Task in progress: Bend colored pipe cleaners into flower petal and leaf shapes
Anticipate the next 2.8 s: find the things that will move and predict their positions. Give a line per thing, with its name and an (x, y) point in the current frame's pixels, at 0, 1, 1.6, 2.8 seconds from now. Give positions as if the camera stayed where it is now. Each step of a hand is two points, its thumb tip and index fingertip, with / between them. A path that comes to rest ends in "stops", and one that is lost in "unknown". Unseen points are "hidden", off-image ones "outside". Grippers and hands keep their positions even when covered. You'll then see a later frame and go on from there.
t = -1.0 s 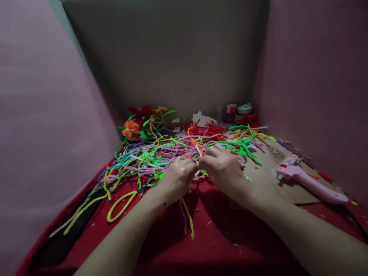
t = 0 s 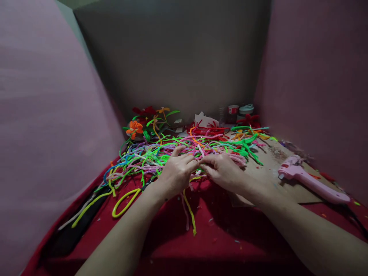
green pipe cleaner leaf: (197, 154) (192, 157) (191, 166) hidden
left hand: (196, 167)/(197, 170) (198, 159)/(195, 163) (182, 150)/(182, 153) (156, 141)/(157, 143)
right hand: (202, 165)/(200, 171) (194, 170)/(198, 177) (192, 178)/(197, 185) (195, 170)/(195, 175)

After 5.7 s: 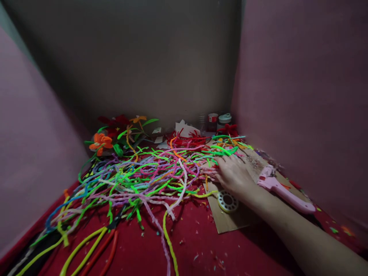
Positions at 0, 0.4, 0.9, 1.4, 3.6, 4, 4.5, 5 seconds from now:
right hand: (215, 172)/(216, 165) (216, 174)/(217, 172) (215, 179)/(214, 178) (210, 182)/(207, 179) (211, 183)/(208, 180) (211, 182)/(208, 180) (212, 169)/(209, 168) (211, 170)/(216, 172)

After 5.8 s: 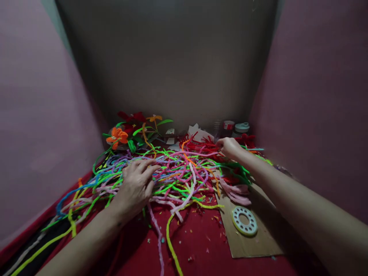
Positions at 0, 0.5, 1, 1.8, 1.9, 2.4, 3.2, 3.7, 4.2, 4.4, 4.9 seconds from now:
red pipe cleaner: hidden hidden (212, 142) (214, 128) (223, 113) (182, 135) (168, 164) (193, 183) (187, 176) (182, 176) (180, 186)
left hand: (154, 176)/(162, 168) (205, 154)/(206, 149) (206, 157)/(205, 153) (206, 156)/(204, 153) (206, 155)/(204, 151) (191, 143)/(186, 145) (168, 168)/(163, 168) (190, 181)/(186, 182) (198, 186)/(195, 184) (194, 183)/(193, 190) (180, 177)/(181, 180)
right hand: (221, 149)/(216, 148) (210, 151)/(210, 151) (213, 147)/(215, 145) (223, 123)/(221, 125) (233, 114)/(229, 115) (224, 154)/(215, 153) (214, 162)/(209, 162) (197, 179)/(201, 191) (195, 202)/(192, 211) (191, 198)/(185, 204) (186, 211)/(189, 215)

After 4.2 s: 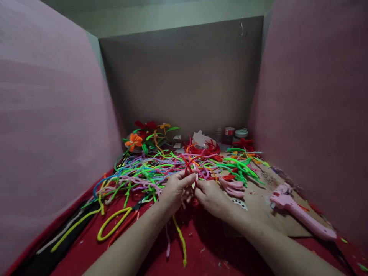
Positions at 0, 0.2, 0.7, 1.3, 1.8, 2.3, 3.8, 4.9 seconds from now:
red pipe cleaner: (189, 169) (185, 168) (183, 174) (187, 169) (186, 173) (187, 174) (194, 169) (191, 170)
left hand: (197, 175)/(195, 175) (193, 173)/(193, 179) (183, 167)/(184, 170) (192, 179)/(194, 177) (193, 177)/(190, 183) (195, 179)/(189, 184) (194, 176)/(191, 177) (194, 182)/(193, 184)
right hand: (195, 190)/(193, 197) (192, 185)/(187, 190) (187, 193)/(190, 197) (189, 183)/(194, 191) (191, 190)/(194, 197) (193, 187)/(190, 192) (197, 183)/(197, 187) (196, 186)/(199, 192)

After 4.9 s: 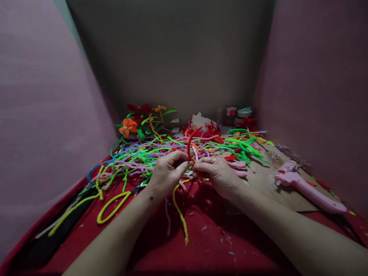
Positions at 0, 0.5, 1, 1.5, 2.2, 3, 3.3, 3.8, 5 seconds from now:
red pipe cleaner: (189, 151) (199, 161) (194, 158) (189, 164) (188, 154) (189, 167) (195, 155) (193, 156) (194, 164)
left hand: (192, 163)/(191, 165) (189, 172)/(189, 176) (188, 164)/(186, 169) (187, 170)/(185, 177) (189, 163)/(183, 171) (190, 164)/(187, 171) (187, 161)/(188, 168) (197, 173)/(194, 175) (200, 173)/(196, 178)
right hand: (195, 167)/(198, 173) (193, 175)/(198, 182) (194, 170)/(192, 178) (190, 174)/(190, 183) (191, 170)/(195, 177) (190, 174)/(193, 182) (197, 161)/(200, 167) (198, 160)/(202, 166) (196, 166)/(200, 171)

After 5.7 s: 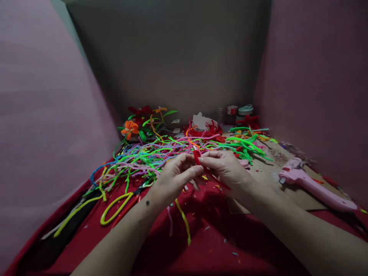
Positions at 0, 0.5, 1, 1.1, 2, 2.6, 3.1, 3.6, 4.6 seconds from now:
red pipe cleaner: (197, 157) (201, 160) (202, 160) (196, 154) (192, 153) (191, 151) (193, 154) (202, 154) (203, 157)
left hand: (205, 167)/(201, 167) (204, 166)/(201, 178) (202, 165)/(199, 174) (195, 160)/(194, 170) (194, 161)/(191, 170) (192, 163)/(189, 167) (195, 167)/(197, 167) (197, 161)/(195, 164) (180, 157)/(180, 150)
right hand: (199, 161)/(204, 166) (202, 153)/(203, 159) (202, 153)/(203, 161) (201, 156)/(202, 165) (200, 155)/(202, 158) (200, 156)/(201, 160) (197, 160)/(199, 166) (198, 158)/(196, 162) (196, 161)/(197, 165)

